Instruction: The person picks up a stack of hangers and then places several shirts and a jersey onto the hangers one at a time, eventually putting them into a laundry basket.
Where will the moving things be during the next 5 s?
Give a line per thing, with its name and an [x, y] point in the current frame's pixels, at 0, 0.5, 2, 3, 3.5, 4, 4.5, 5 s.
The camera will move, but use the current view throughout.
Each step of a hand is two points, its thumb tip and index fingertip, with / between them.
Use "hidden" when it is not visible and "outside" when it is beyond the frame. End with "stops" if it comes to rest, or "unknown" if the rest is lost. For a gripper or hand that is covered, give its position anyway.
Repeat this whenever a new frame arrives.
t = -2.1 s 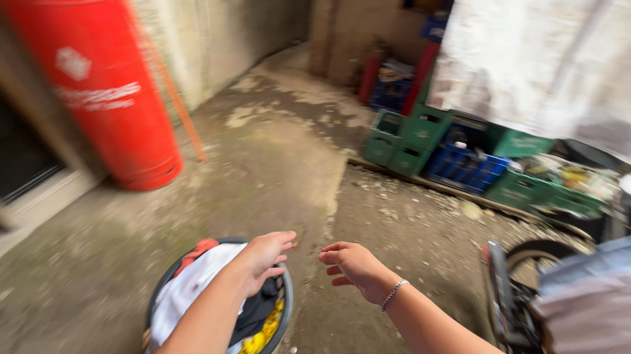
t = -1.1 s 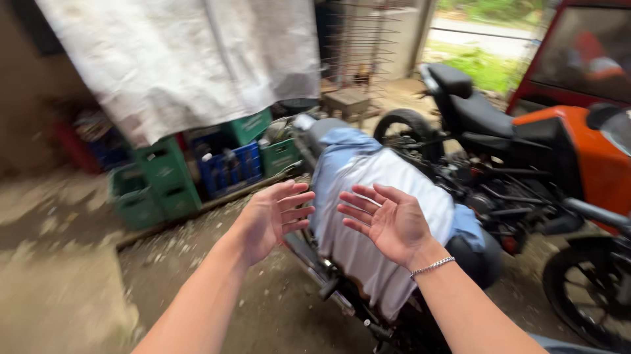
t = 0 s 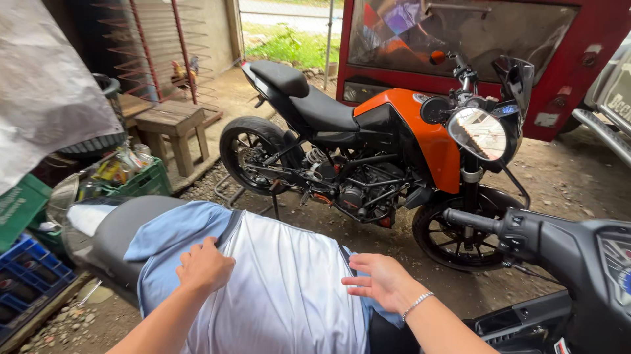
white jersey with yellow and navy trim: [281, 293] [275, 282] [256, 314] outside outside outside outside outside
black plastic hanger: hidden hidden [306, 236] outside outside outside hidden hidden
left hand: [229, 259]/[211, 237] [243, 242]/[244, 250] [186, 247]/[200, 246] outside outside unknown
right hand: [355, 257]/[352, 259] [321, 244]/[325, 250] [298, 238]/[308, 258] outside outside outside unknown

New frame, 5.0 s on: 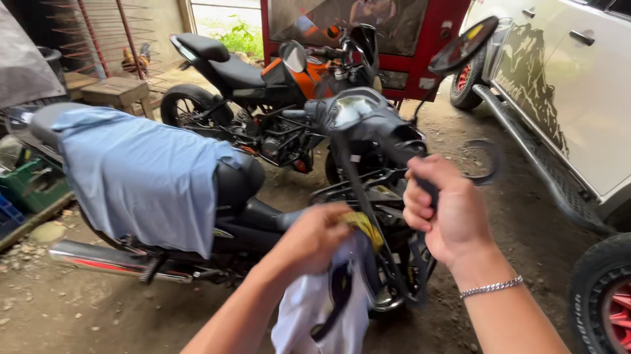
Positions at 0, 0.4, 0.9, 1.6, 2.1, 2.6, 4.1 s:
white jersey with yellow and navy trim: [325, 295] [389, 268] [406, 266] [401, 264] [387, 271] [293, 249] outside
black plastic hanger: [394, 192] [456, 219] [415, 194] [407, 192] [402, 190] [402, 190] hidden
left hand: [355, 226]/[358, 221] [403, 219]/[396, 227] [417, 219]/[410, 229] [414, 217]/[408, 228] [383, 210]/[381, 219] [252, 157]/[267, 161] unknown
right hand: [420, 163]/[421, 175] [452, 201]/[453, 210] [412, 171]/[408, 178] [392, 181]/[402, 175] [414, 187]/[426, 155] [297, 264]/[288, 260] outside

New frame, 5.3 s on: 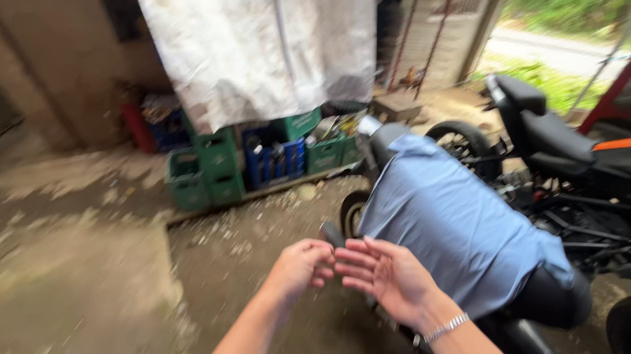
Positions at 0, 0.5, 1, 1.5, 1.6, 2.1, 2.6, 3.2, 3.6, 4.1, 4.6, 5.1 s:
light blue T-shirt: [454, 226] [454, 226] [433, 222] [454, 247] [466, 251] [433, 243] [458, 247] [477, 284] [489, 332] [473, 330] [440, 324] outside
black plastic hanger: hidden hidden hidden hidden [488, 130] [472, 156] [499, 111] [543, 140] [594, 211] [577, 283] [558, 312] hidden
left hand: [325, 245]/[331, 248] [419, 176]/[418, 181] [420, 153]/[417, 145] [448, 179]/[456, 189] [441, 190]/[443, 201] [416, 176]/[408, 178] [473, 173]/[452, 165] [497, 197]/[485, 180] [496, 234]/[488, 220] [474, 225]/[462, 239] [402, 200]/[406, 209] [418, 273]/[434, 287]
right hand: [370, 240]/[347, 246] [468, 195]/[453, 202] [502, 237]/[506, 250] [477, 240]/[483, 249] [480, 238]/[486, 247] [473, 201]/[484, 202] [494, 169]/[489, 176] [538, 189]/[532, 205] [560, 244]/[559, 267] [514, 303]/[516, 309] [500, 313]/[505, 311] outside

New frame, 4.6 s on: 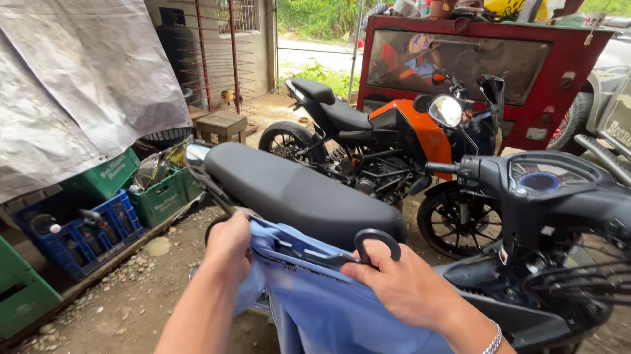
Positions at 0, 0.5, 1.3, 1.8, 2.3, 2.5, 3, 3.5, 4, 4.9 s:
light blue T-shirt: [330, 300] outside outside outside outside outside outside outside outside hidden
black plastic hanger: [360, 260] outside hidden hidden outside outside outside outside outside hidden
left hand: [251, 212]/[259, 218] [286, 274]/[302, 277] outside outside outside outside outside outside outside unknown
right hand: [352, 270]/[356, 265] [533, 308]/[496, 332] outside outside outside outside outside outside outside outside

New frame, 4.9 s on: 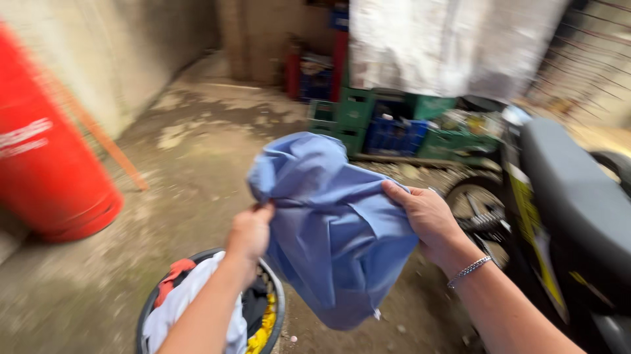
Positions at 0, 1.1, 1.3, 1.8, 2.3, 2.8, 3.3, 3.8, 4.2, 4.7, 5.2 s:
light blue T-shirt: [330, 226] [194, 329] [183, 329] [181, 303] [184, 305] [182, 293] [176, 271] [184, 289] [186, 269] [190, 266] [197, 299]
left hand: [270, 201]/[277, 202] [159, 324]/[126, 340] [166, 336]/outside [143, 309]/[119, 323] [162, 291]/[134, 301] [176, 276]/[147, 281] [170, 256]/[148, 257] [177, 270]/[152, 272] [174, 254]/[152, 257] [176, 254]/[153, 259] [151, 318]/[123, 324]
right hand: [388, 184]/[376, 201] [217, 303]/[209, 287] [202, 318]/[205, 287] [162, 242]/[165, 240] [179, 290]/[178, 266] [182, 278]/[189, 253] [175, 260]/[185, 235] [181, 270]/[191, 245] [179, 253]/[189, 230] [184, 250]/[193, 229] [234, 261]/[241, 242]

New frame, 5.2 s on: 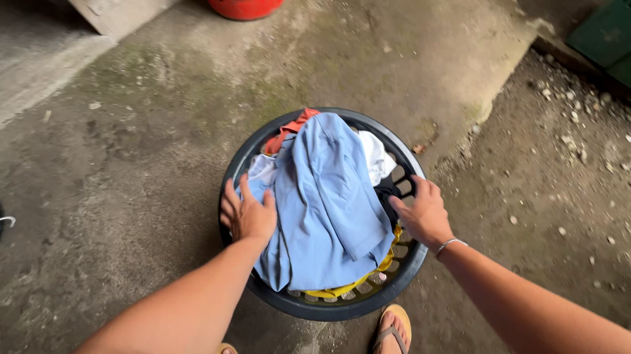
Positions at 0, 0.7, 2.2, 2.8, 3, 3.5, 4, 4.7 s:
light blue T-shirt: [323, 206] [309, 162] outside outside outside hidden hidden hidden
round black laundry basket with clothes: [323, 214] [318, 174] outside outside outside hidden hidden hidden
left hand: [270, 191]/[244, 174] [224, 153]/[234, 161] outside unknown
right hand: [393, 201]/[416, 178] [402, 152]/[413, 156] outside outside outside unknown

